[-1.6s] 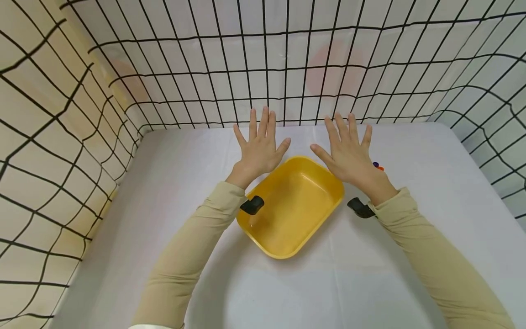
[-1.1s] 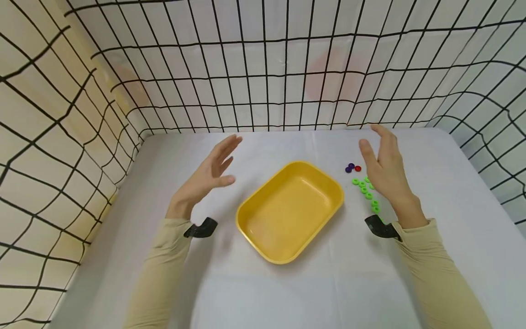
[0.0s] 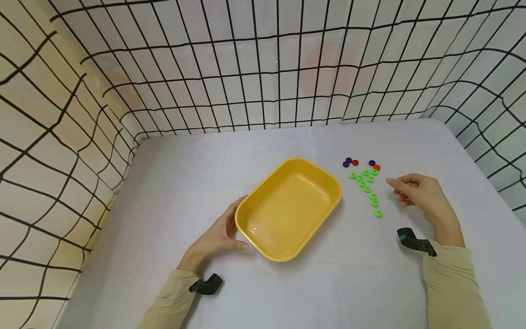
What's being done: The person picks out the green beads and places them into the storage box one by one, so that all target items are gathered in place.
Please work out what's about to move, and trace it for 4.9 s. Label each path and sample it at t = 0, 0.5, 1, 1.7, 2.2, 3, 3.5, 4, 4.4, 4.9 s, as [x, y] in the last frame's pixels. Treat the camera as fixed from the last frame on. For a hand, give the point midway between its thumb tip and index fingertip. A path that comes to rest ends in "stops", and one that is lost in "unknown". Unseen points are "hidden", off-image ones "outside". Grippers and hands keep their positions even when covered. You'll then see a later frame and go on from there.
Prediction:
green ring bead: [378, 214] [378, 214] [378, 216] hidden hidden hidden [359, 181] [338, 165] [285, 169] [258, 209]
right hand: [394, 181] [390, 201] [383, 212] [376, 213] [376, 216] [372, 195] [365, 182] [340, 169] [288, 175] [265, 213]

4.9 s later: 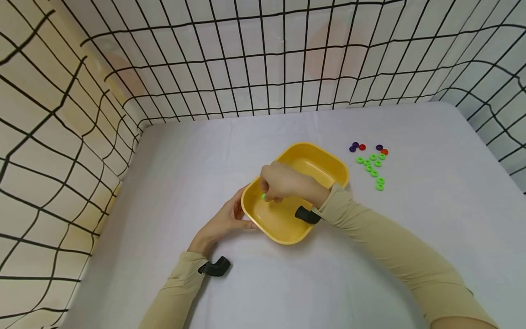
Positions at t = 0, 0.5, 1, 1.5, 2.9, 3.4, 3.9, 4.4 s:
green ring bead: [264, 196] [263, 207] [259, 208] hidden [261, 207] stops
right hand: [271, 199] [268, 205] [264, 205] [264, 203] [380, 155] [391, 160] [385, 162] [383, 164]

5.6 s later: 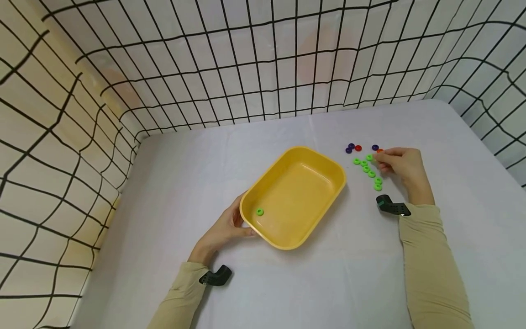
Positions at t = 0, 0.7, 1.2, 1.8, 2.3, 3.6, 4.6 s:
green ring bead: hidden [348, 146] [279, 144] hidden hidden [270, 198] [270, 198]
right hand: [379, 154] [352, 144] [286, 145] [261, 189] [266, 195] [275, 195] [294, 166]

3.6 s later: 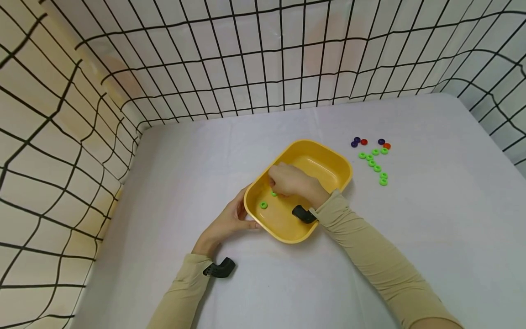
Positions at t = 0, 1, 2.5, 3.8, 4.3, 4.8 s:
right hand: [280, 189] [300, 160] [380, 169] [377, 169] [377, 168] [375, 161]

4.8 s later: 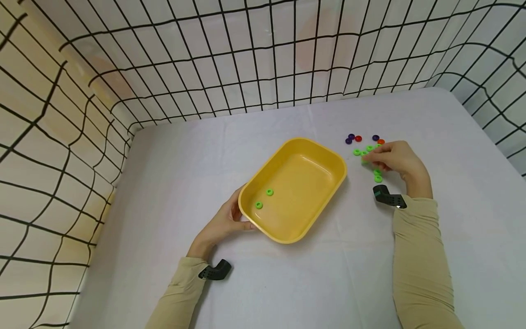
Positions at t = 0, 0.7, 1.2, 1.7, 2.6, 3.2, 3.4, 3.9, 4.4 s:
green ring bead: [363, 160] hidden hidden hidden [266, 204] stops
right hand: [369, 158] [324, 145] [265, 176] [272, 195] [266, 196] [266, 188] [272, 179] [334, 158] [358, 153]

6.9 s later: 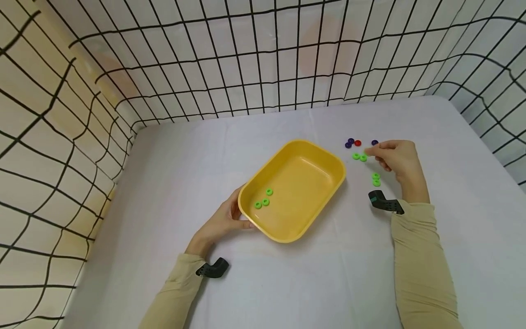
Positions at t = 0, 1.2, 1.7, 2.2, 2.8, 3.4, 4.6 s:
right hand: [371, 150] [313, 138] [276, 160] [280, 181] [281, 186] [282, 185] [355, 152]

